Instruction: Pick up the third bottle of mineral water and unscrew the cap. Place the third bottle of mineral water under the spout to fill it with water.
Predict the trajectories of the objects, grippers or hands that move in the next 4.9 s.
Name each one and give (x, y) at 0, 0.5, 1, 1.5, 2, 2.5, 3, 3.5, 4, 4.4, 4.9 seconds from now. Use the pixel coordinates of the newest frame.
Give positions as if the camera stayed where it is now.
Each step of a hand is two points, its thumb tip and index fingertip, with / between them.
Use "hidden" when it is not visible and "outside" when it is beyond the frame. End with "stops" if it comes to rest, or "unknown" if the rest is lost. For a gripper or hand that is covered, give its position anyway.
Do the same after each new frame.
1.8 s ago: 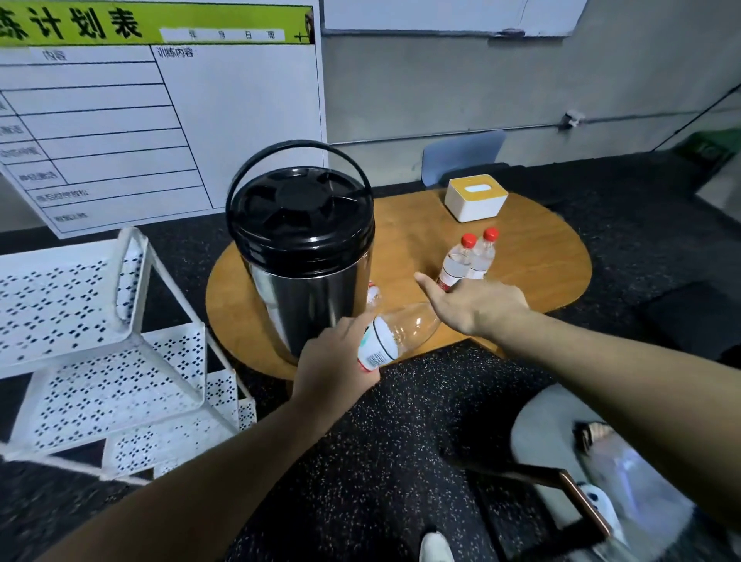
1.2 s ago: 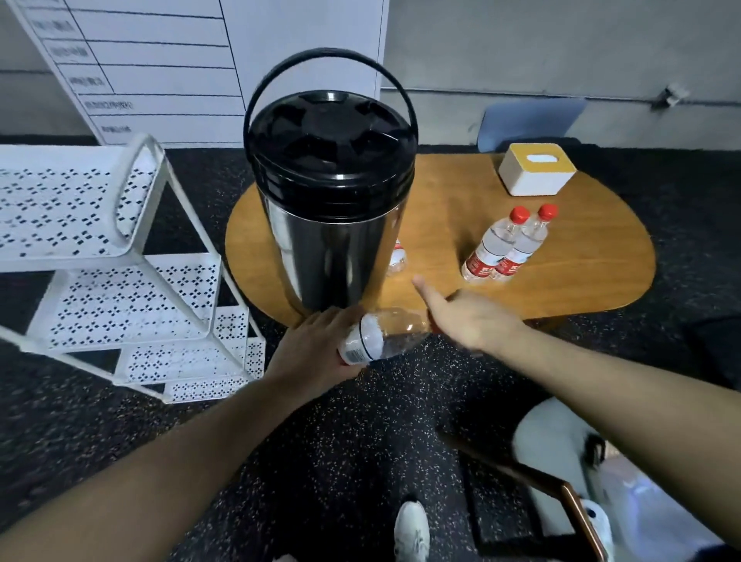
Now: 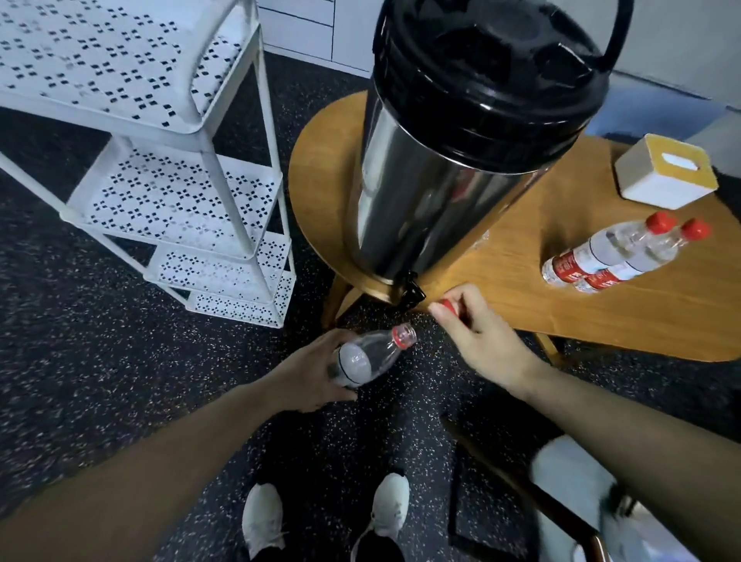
clear water bottle with red and white label: (365, 357) (359, 351) (380, 335) (383, 331) (382, 333) (371, 332) (376, 333) stops
red bottle cap: (448, 308) hidden hidden hidden (383, 296) (377, 332) (388, 310) (438, 291) (445, 301) (446, 306) (441, 305)
black dispenser tap lever: (410, 297) (410, 297) (415, 293) (411, 294) hidden hidden hidden (398, 315) stops
left hand: (356, 401)/(360, 345) (353, 382)/(353, 344) (374, 364)/(373, 323) (381, 358)/(376, 317) (380, 358)/(377, 313) (376, 352)/(378, 318) (376, 356)/(378, 316) (372, 354)/(374, 317) (375, 355)/(375, 316) stops
right hand: (433, 308)/(441, 312) (422, 259)/(417, 273) (414, 259)/(414, 277) (400, 263)/(406, 280) (371, 302)/(388, 288) (363, 337)/(381, 318) (369, 319)/(389, 297) (421, 291)/(438, 287) (430, 300)/(443, 296) (430, 305)/(445, 300) (423, 307)/(442, 303)

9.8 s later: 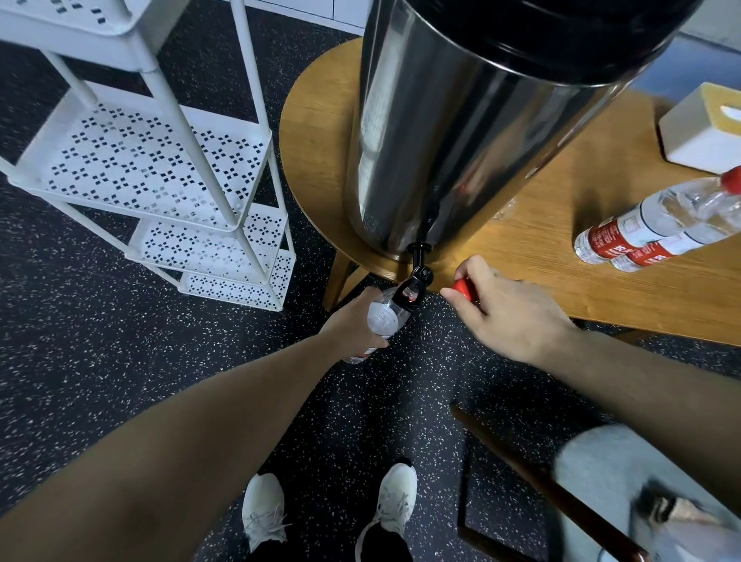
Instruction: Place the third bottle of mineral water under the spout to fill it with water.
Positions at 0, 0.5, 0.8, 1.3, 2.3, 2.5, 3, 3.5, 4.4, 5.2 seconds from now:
right hand: (445, 288)/(464, 286) (445, 288)/(465, 285) (445, 288)/(465, 286) (440, 299)/(460, 290) (439, 305)/(457, 292) (438, 304)/(456, 292) (440, 300)/(455, 288) (437, 300)/(452, 286) (429, 296)/(445, 285) (429, 298)/(443, 286)

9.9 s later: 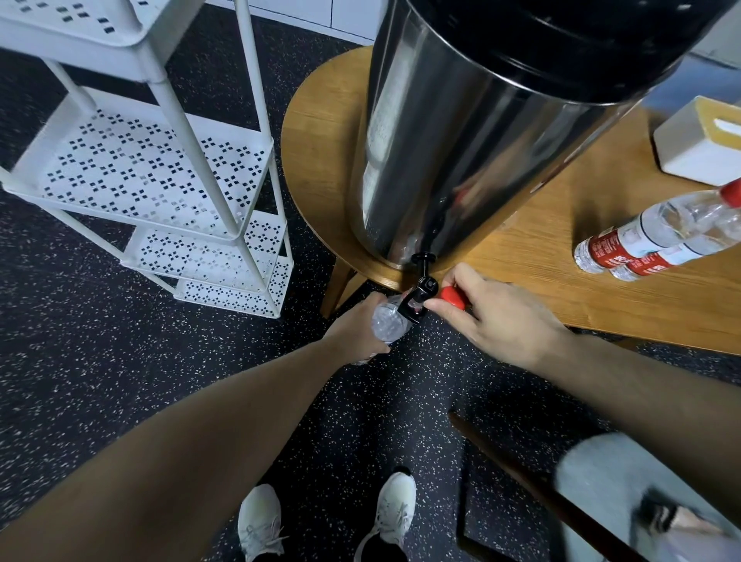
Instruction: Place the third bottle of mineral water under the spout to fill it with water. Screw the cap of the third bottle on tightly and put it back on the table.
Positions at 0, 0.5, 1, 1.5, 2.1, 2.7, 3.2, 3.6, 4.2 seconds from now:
clear water bottle with red and white label: (389, 321) (389, 321) (390, 321) (390, 320) (389, 320) (389, 320) (391, 318) (391, 321) (380, 346)
red bottle cap: (452, 298) (451, 298) (450, 295) (451, 294) (446, 292) (423, 299) (423, 277) (436, 289) (457, 308)
black dispenser tap lever: (415, 305) (415, 305) (415, 305) (415, 305) (415, 305) (410, 292) (422, 287) (431, 282) (434, 282)
left hand: (390, 350)/(385, 302) (389, 350)/(385, 303) (388, 351)/(385, 304) (388, 350)/(385, 304) (389, 351)/(387, 306) (388, 348)/(389, 301) (390, 352)/(388, 301) (388, 351)/(387, 305) (376, 379)/(381, 329)
right hand: (430, 303)/(451, 294) (431, 302)/(448, 292) (430, 301)/(447, 290) (431, 300)/(449, 291) (424, 300)/(444, 292) (399, 309)/(414, 295) (400, 272)/(419, 280) (419, 242)/(432, 259) (437, 306)/(453, 308)

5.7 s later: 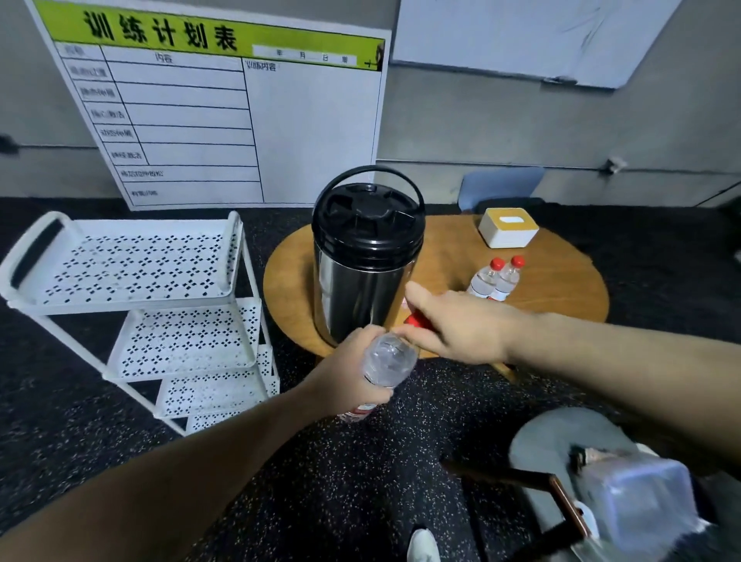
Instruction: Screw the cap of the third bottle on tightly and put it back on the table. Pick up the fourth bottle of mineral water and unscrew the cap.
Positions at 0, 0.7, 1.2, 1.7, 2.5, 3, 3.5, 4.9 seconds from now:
clear water bottle with red and white label: (381, 369) (437, 321) (451, 298) (458, 301) (461, 296) stops
red bottle cap: (417, 321) (476, 261) (492, 246) (476, 272) stops
clear water bottle with red cap and green picture label: hidden (397, 284) (397, 284) (397, 284) (397, 284) (393, 281) (419, 275) (383, 354)
left hand: (390, 397)/(393, 347) (463, 338)/(446, 297) (470, 300)/(455, 275) (478, 301)/(463, 280) (431, 318)/(426, 309) (424, 318)/(420, 305) (429, 296)/(416, 300) (408, 352)/(397, 320)
right hand: (393, 333)/(417, 315) (460, 255)/(478, 270) (470, 257)/(480, 254) (492, 247)/(491, 243) (421, 273)/(422, 259) (395, 299)/(406, 287) (424, 296)/(429, 279) (441, 316)/(430, 335)

